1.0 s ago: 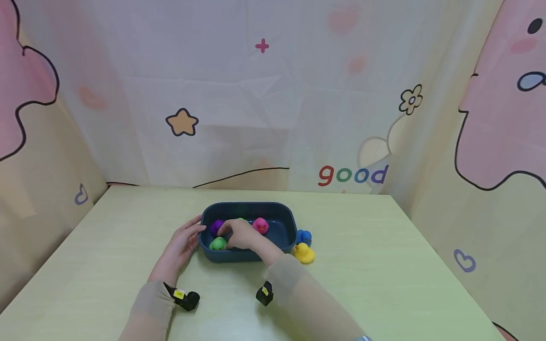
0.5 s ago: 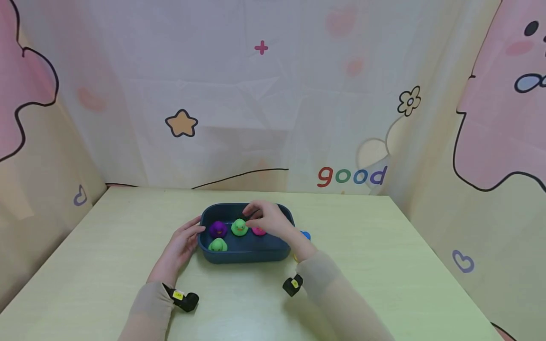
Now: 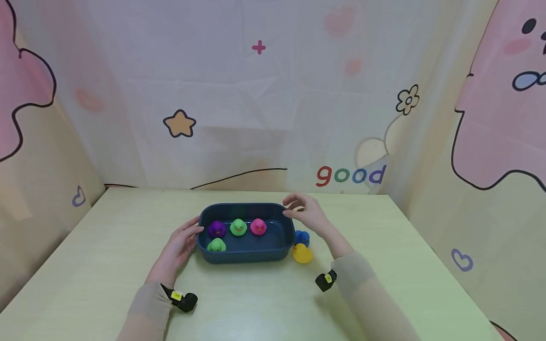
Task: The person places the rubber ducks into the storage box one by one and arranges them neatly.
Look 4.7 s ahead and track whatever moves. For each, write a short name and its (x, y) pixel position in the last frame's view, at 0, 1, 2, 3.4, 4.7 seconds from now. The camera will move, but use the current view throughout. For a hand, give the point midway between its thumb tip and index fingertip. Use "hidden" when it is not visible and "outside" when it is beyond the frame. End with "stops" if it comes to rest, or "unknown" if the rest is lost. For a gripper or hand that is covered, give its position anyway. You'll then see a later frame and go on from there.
blue rubber duck: (302, 238) (302, 238) (303, 236) (308, 212) (242, 222)
right hand: (286, 205) (305, 231) (303, 231) (309, 208) (246, 218)

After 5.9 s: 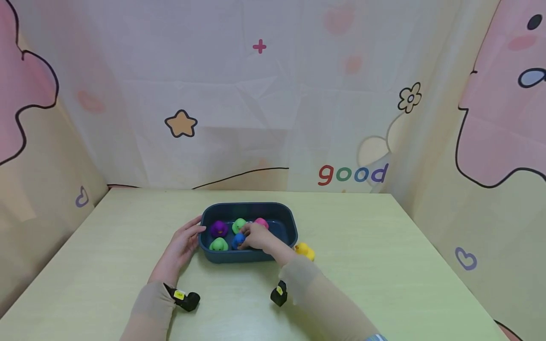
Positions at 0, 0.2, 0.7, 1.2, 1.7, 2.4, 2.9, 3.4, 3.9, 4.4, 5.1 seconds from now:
yellow rubber duck: (305, 252) (305, 252) (305, 252) (305, 252) (305, 252) (305, 252) (303, 252) (302, 252) (304, 252) (313, 246) (318, 245)
right hand: (243, 237) (244, 237) (247, 237) (258, 228) (288, 220) (308, 234) (302, 244) (302, 246) (304, 247) (312, 241) (318, 239)

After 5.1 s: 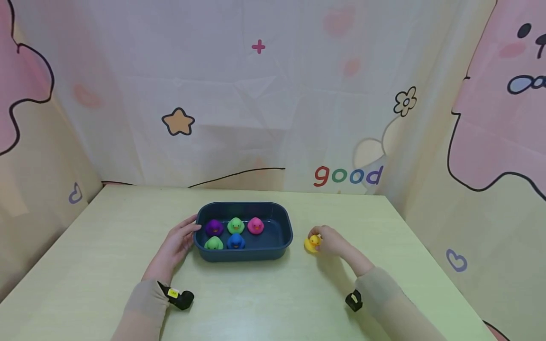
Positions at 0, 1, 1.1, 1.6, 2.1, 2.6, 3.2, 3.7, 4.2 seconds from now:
yellow rubber duck: (312, 244) (314, 245) (314, 244) (313, 243) (319, 231) (317, 227) (296, 215) (274, 218) (260, 230)
right hand: (313, 239) (315, 240) (314, 241) (312, 239) (317, 228) (315, 223) (297, 211) (276, 214) (263, 225)

